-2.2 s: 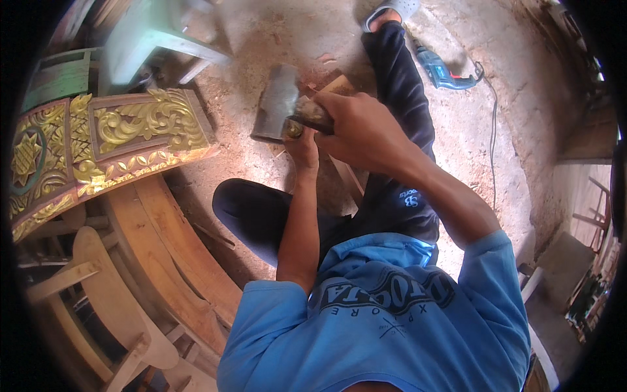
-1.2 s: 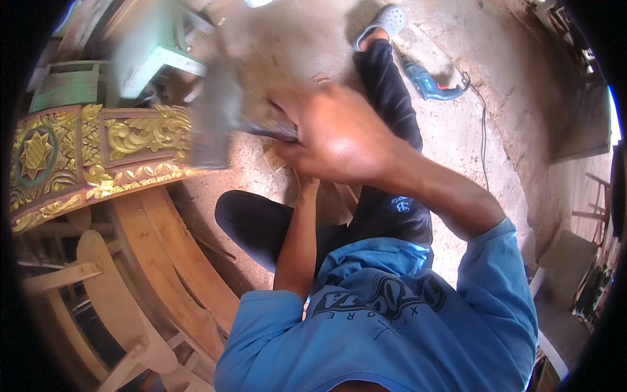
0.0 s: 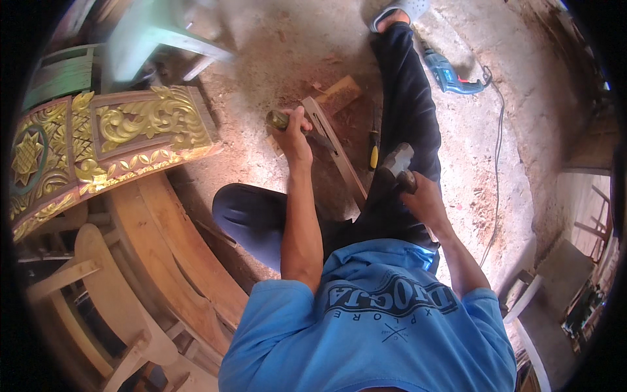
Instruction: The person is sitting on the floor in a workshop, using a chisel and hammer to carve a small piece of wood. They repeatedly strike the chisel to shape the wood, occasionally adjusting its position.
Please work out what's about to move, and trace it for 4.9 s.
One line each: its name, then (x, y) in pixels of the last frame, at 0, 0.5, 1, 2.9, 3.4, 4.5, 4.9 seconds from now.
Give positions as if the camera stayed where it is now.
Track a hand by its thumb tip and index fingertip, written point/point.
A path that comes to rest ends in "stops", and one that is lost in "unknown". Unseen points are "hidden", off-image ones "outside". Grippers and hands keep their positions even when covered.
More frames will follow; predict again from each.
short-handled steel sledge hammer: (399, 165) (381, 148) (280, 128) (271, 121) (349, 128) (326, 124) (321, 123)
left hand: (298, 108)/(296, 117) (303, 112)/(299, 120) (310, 123)/(300, 112) (317, 113)/(314, 114) (308, 104)/(307, 114) (316, 117)/(315, 114) (315, 121)/(314, 115)
right hand: (404, 193)/(407, 182) (391, 178)/(394, 166) (317, 141)/(317, 124) (313, 160)/(312, 123) (361, 162)/(365, 143) (352, 160)/(353, 131) (336, 158)/(346, 133)

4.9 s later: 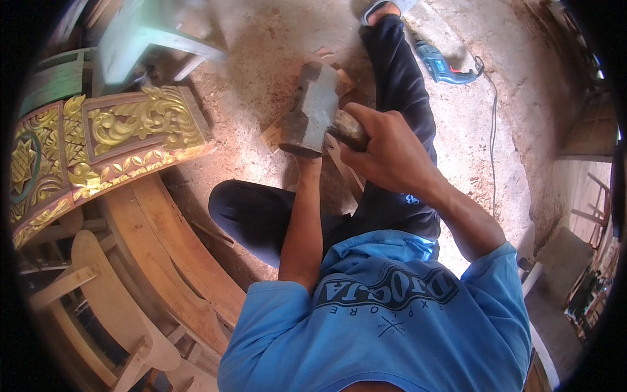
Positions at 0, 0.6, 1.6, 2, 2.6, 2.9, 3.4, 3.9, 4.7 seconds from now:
short-handled steel sledge hammer: (316, 113) (293, 109) (321, 130) (420, 178) (428, 179) (432, 180) (431, 178) stops
chisel with yellow-green handle: hidden hidden hidden (280, 101) (374, 169) (364, 153) (364, 147) stops
left hand: (309, 114)/(307, 109) (308, 115)/(308, 106) (328, 126)/(321, 120) (281, 78)/(290, 88) (405, 174)/(399, 158) (393, 152)/(378, 142) (388, 154)/(378, 136) (388, 144)/(369, 135) (386, 150)/(374, 133)
right hand: (334, 147)/(342, 122) (328, 140)/(322, 101) (351, 148)/(350, 130) (420, 200)/(424, 191) (420, 189)/(423, 183) (424, 188)/(429, 180) stops

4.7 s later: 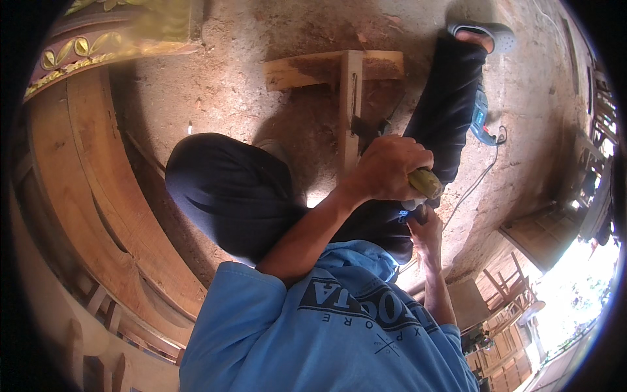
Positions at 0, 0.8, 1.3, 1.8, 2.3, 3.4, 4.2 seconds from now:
short-handled steel sledge hammer: (417, 209) (425, 205) (437, 199) (464, 208) (478, 239) (424, 176) (477, 215)
chisel with yellow-green handle: (404, 166) (402, 162) (405, 149) (398, 156) (396, 154) (386, 144) (373, 124)
left hand: (423, 189)/(425, 169) (426, 186)/(422, 169) (437, 173)/(422, 151) (429, 181)/(419, 159) (429, 183)/(415, 158) (414, 168)/(408, 149) (390, 150)/(380, 137)
right hand: (409, 217)/(416, 214) (414, 214)/(417, 210) (422, 213)/(424, 209) (436, 222)/(444, 213) (447, 233)/(461, 220) (412, 197)/(424, 179) (452, 192)/(469, 171)

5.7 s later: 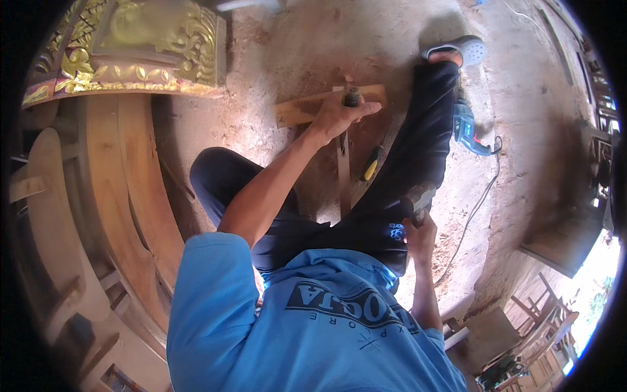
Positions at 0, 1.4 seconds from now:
short-handled steel sledge hammer: (418, 202) (411, 187)
chisel with yellow-green handle: (351, 103) (364, 94)
left hand: (374, 110)/(359, 116) (391, 110)/(370, 107)

